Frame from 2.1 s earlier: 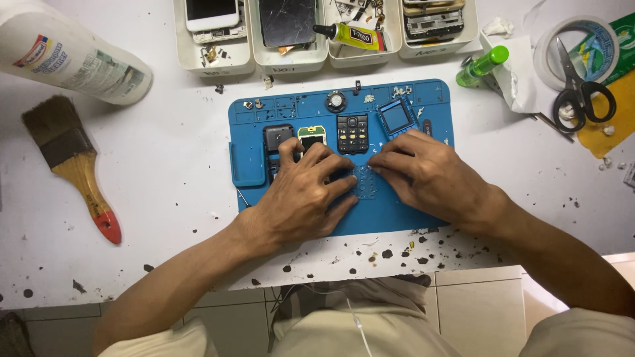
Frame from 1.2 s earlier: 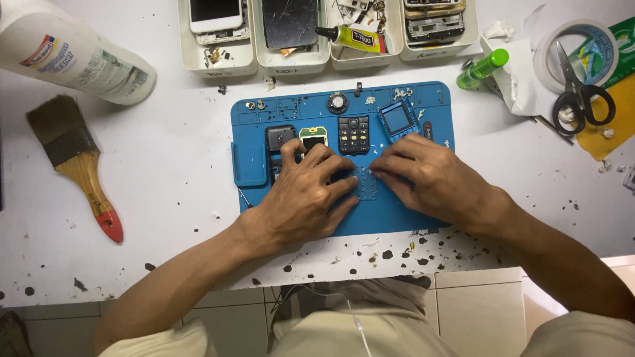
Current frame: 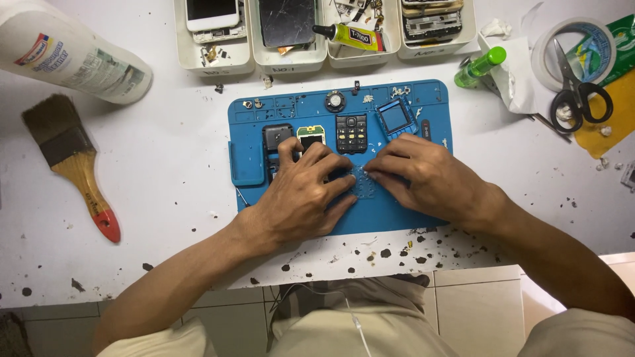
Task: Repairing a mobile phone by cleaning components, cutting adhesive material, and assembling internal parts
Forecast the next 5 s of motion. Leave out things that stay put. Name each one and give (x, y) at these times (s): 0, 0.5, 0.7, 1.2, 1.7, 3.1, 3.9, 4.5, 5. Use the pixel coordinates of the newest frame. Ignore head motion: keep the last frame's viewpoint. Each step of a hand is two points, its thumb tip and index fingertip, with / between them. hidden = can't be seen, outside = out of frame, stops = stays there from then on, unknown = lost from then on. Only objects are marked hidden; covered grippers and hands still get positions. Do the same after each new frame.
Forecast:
small white tissue wad: (366, 173) (366, 197) (367, 180) (369, 194) (369, 180) (369, 174) (371, 166) (370, 164) (367, 185)
right hand: (371, 173)/(372, 171) (368, 197)/(366, 199) (370, 181)/(369, 180) (370, 196)/(368, 195) (372, 179)/(370, 178) (374, 174)/(371, 174) (376, 164)/(373, 163) (374, 164)/(373, 161) (371, 183)/(369, 182)

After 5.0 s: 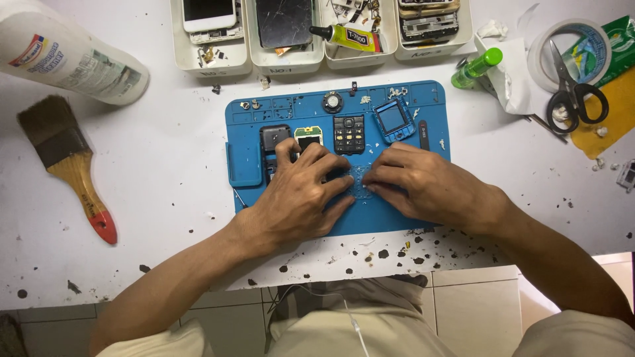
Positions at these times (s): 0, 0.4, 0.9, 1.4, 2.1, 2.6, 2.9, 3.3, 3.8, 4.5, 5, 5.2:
small white tissue wad: (365, 185) (364, 180) (363, 197) (366, 190) (367, 188) (366, 168) (363, 171) (367, 166) (365, 189) (365, 191) (367, 195) (369, 160)
right hand: (369, 184)/(366, 183) (367, 180)/(365, 178) (365, 198)/(362, 198) (370, 190)/(369, 189) (370, 188)/(369, 188) (371, 168)/(370, 166) (369, 172)/(368, 167) (372, 166)/(369, 163) (369, 191)/(367, 188) (368, 190)/(365, 188) (371, 196)/(367, 195) (374, 162)/(371, 157)

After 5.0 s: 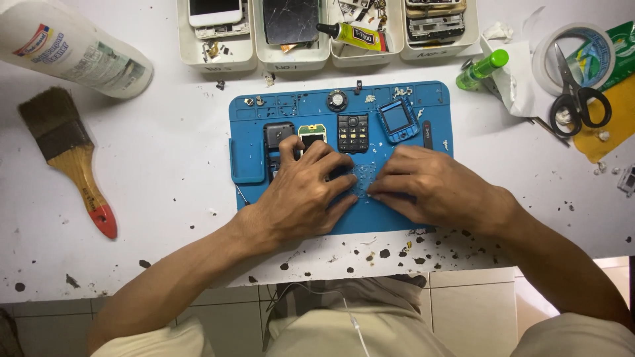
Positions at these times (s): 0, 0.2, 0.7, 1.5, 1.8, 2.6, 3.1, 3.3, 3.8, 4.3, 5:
small white tissue wad: (370, 194) (373, 159) (393, 163) (393, 163) (393, 163) (393, 163) (393, 163) (393, 163) (393, 163) (404, 159) (394, 161)
left hand: (355, 195)/(354, 183) (356, 194)/(354, 178) (351, 192)/(362, 174) (350, 185)/(363, 160) (349, 180)/(362, 161) (350, 176)/(362, 160) (350, 176)/(361, 161) (350, 175)/(362, 159) (349, 178)/(362, 165) (342, 172)/(357, 164) (352, 186)/(361, 164)
right hand: (374, 195)/(370, 194) (377, 161)/(375, 157) (386, 168)/(382, 150) (389, 174)/(369, 160) (389, 177)/(370, 159) (387, 187)/(369, 157) (387, 187)/(369, 157) (386, 186)/(369, 156) (387, 176)/(384, 153) (399, 162)/(391, 154) (399, 164)/(387, 149)

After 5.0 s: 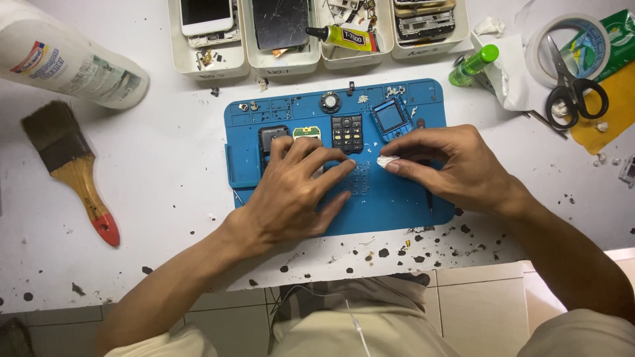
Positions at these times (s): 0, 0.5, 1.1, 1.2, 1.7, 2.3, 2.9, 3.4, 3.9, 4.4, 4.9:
small white tissue wad: (387, 162) (358, 185) (351, 172) (350, 174) (351, 188) (352, 193) (353, 193) (353, 193) (352, 192) (352, 185) (354, 178)
left hand: (348, 188)/(355, 165) (350, 192)/(347, 175) stops
right hand: (393, 164)/(380, 149) (370, 186)/(362, 183) (362, 177)/(357, 173) (360, 180)/(356, 176) (359, 189)/(354, 187) (360, 194)/(356, 192) (364, 195)/(359, 194) (362, 195)/(358, 195) (359, 194)/(355, 193) (362, 187)/(357, 185) (363, 180)/(358, 178)

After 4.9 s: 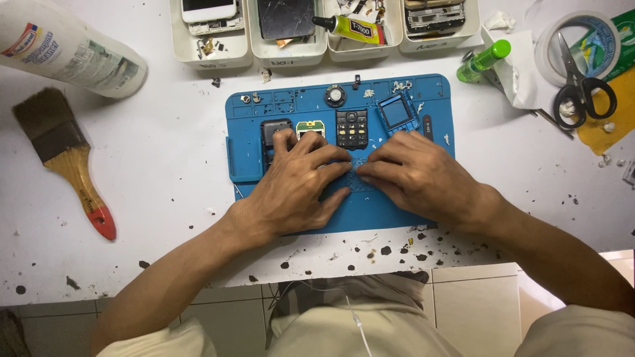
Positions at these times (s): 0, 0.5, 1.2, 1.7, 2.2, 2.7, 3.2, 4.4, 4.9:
small white tissue wad: (358, 174) (359, 187) (359, 188) (361, 167) (361, 184) (358, 178) (358, 186) (355, 168) (354, 181)
right hand: (367, 176)/(362, 174) (368, 188)/(364, 186) (367, 191)/(362, 188) (371, 170)/(368, 168) (368, 187)/(363, 184) (370, 180)/(364, 179) (364, 188)/(361, 187) (364, 171)/(361, 167) (361, 181)/(360, 179)

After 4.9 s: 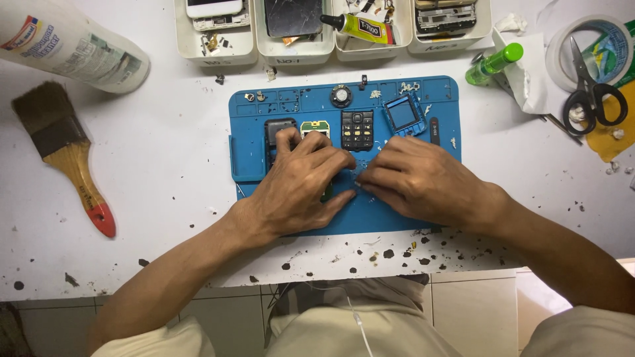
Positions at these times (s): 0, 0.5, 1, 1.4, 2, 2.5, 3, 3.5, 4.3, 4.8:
small white tissue wad: (358, 183) (359, 170) (362, 173) (365, 175) (369, 178) (361, 171) (362, 193) (358, 188) (373, 194) (366, 184)
left hand: (352, 191)/(352, 169) (351, 192)/(353, 169) (350, 191)/(357, 156) (349, 191)/(358, 154) (351, 191)/(355, 157) (351, 192)/(355, 157) (352, 192)/(356, 159) (353, 191)/(356, 160) (355, 193)/(354, 166) (355, 190)/(352, 174)
right hand: (366, 183)/(365, 182) (365, 173)/(363, 171) (361, 179)/(357, 179) (364, 180)/(361, 183) (374, 178)/(374, 177) (369, 173)/(369, 172) (366, 196)/(368, 196) (363, 189)/(361, 189) (373, 198)/(372, 196) (370, 188)/(372, 185)

